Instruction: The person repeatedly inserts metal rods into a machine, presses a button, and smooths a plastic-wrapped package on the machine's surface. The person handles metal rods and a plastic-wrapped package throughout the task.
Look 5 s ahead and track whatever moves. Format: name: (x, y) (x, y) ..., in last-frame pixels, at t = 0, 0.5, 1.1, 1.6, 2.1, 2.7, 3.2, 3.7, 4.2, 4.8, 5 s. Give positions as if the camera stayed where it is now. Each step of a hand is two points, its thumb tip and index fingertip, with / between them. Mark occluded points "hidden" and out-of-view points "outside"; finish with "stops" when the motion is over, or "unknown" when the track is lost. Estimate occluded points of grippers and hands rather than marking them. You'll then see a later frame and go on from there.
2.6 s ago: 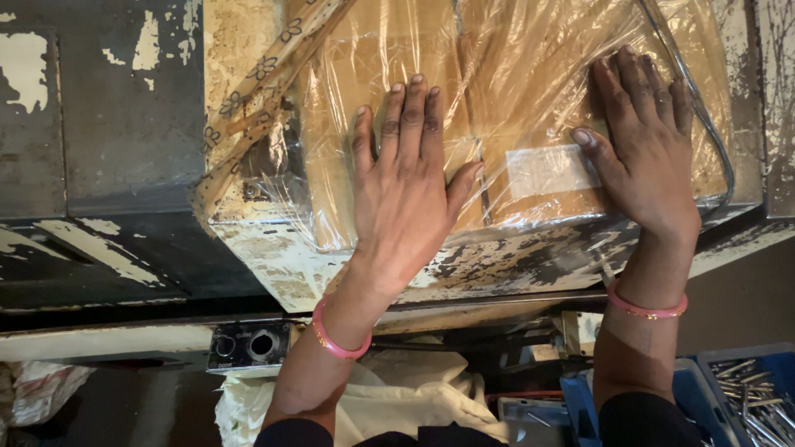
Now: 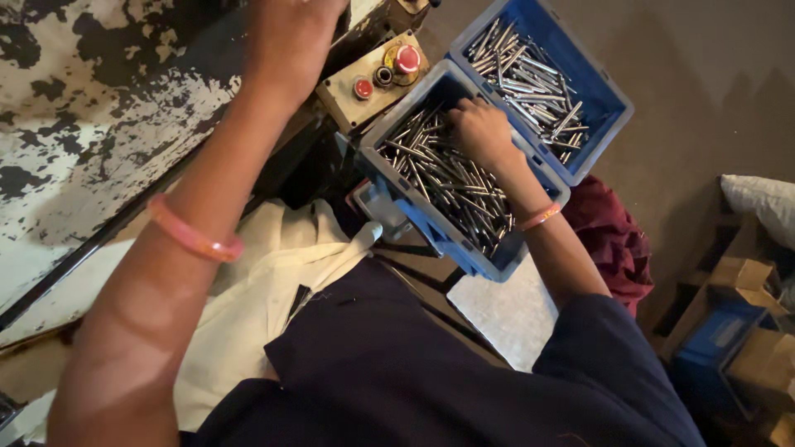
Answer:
sliding machine door covered with plastic-wrapped cardboard: hidden (30, 100) outside hidden hidden hidden hidden hidden hidden hidden hidden
metal rod: hidden (443, 115) (371, 70) outside outside outside outside outside hidden hidden hidden
right hand: (459, 132)/(458, 124) (436, 126)/(436, 113) (374, 65)/(366, 68) outside outside outside outside outside outside outside outside

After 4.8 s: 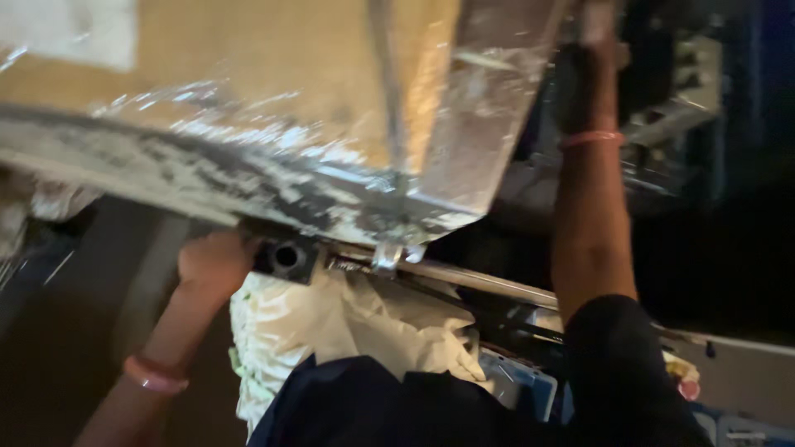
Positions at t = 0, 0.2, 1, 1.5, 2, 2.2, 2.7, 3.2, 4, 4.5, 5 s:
sliding machine door covered with plastic-wrapped cardboard: (230, 93) (230, 93) (230, 93) (230, 93) (230, 93) (230, 93) (379, 189) (496, 191) (508, 187) (667, 145) (667, 145)
metal rod: hidden hidden hidden (528, 29) (529, 44) (530, 131) hidden hidden hidden hidden hidden
black rotary switch knob: (247, 247) (238, 254) (231, 253) (232, 250) hidden hidden hidden (286, 278) stops
left hand: (256, 238)/(237, 250) (237, 247)/(225, 255) (229, 243)/(234, 259) (237, 248)/(217, 246) (326, 254)/(326, 226) (375, 261)/(361, 218) (358, 243)/(307, 196) (555, 299)/(530, 228) (660, 299)/(710, 251) (588, 139)/(594, 109) (546, 77)/outside
right hand: outside outside outside outside (525, 29)/(521, 49) (519, 140)/(526, 128) (689, 349)/(687, 350) (669, 354)/(664, 331) (669, 320)/(659, 300) unknown

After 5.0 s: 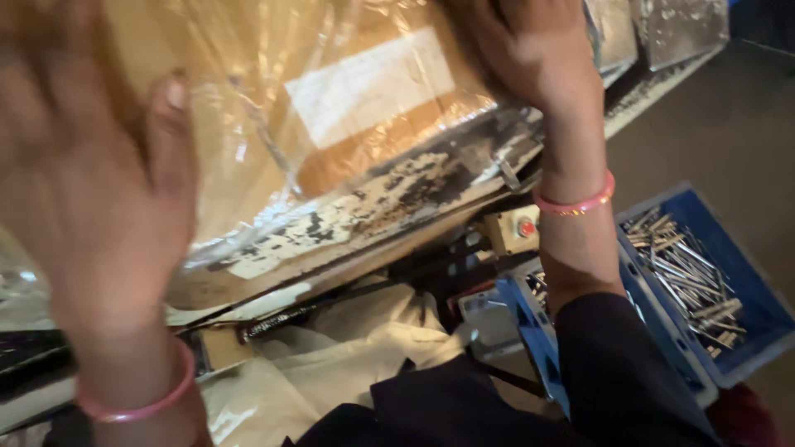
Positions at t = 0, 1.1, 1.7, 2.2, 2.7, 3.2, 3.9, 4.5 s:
left hand: (157, 111)/(65, 30) (248, 100)/(159, 9) (244, 107)/(148, 11) (246, 108)/(151, 10) (248, 108)/(154, 16) stops

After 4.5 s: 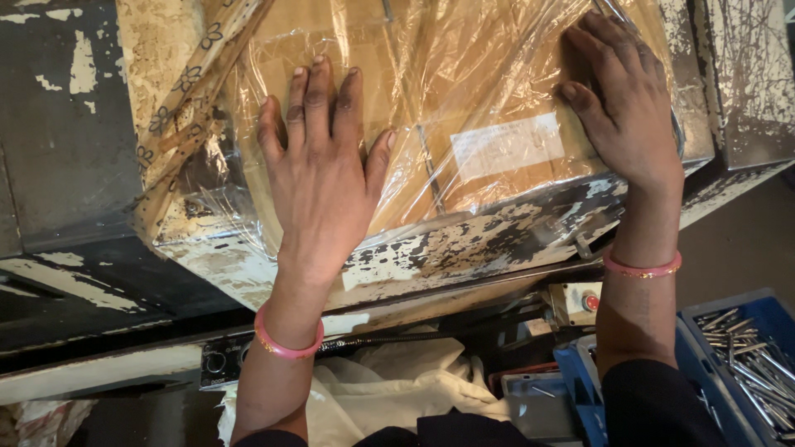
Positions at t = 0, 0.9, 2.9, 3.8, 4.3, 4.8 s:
sliding machine door covered with plastic-wrapped cardboard: (425, 140) (425, 140) (425, 140) (374, 196) (358, 214) (218, 204)
metal rod: hidden hidden hidden hidden (610, 301) (497, 239)
left hand: (389, 132)/(347, 71) (387, 133)/(346, 71) (483, 271)/(478, 232) unknown

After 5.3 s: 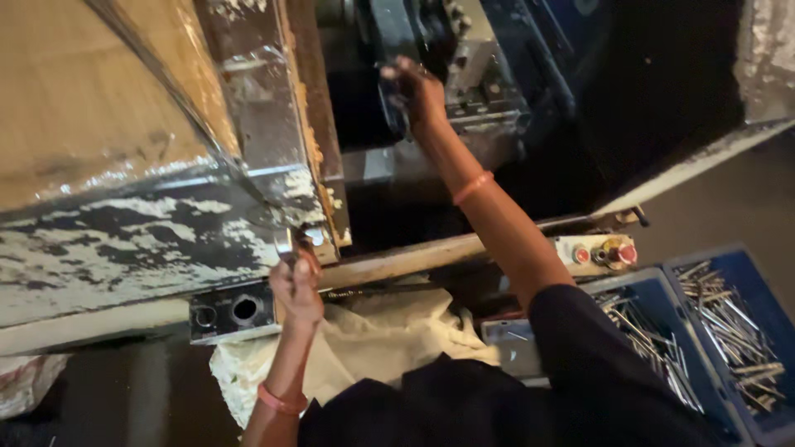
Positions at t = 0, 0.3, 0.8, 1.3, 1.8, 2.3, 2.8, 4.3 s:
sliding machine door covered with plastic-wrapped cardboard: (124, 130) (99, 125) (86, 120) (97, 120) (72, 136) (89, 157) stops
metal rod: hidden outside (380, 4) (376, 41) (369, 53) hidden hidden (371, 78)
metal rod: (407, 71) (394, 21) (412, 6) (368, 0) (357, 8) hidden hidden hidden
black rotary switch knob: (205, 317) (205, 317) (205, 317) (205, 317) (205, 317) (210, 285) (210, 345) (207, 308)
left hand: (302, 263)/(313, 272) (316, 280)/(320, 278) (317, 285)/(317, 283) (317, 288)/(318, 283) (321, 292)/(324, 290) (202, 278)/(197, 286) (212, 346)/(203, 354) (301, 279)/(281, 256)
right hand: (404, 71)/(400, 65) (385, 10)/(383, 4) outside outside (353, 0)/(350, 2) (334, 38)/(339, 44) (364, 25)/(370, 34) (365, 80)/(368, 77)

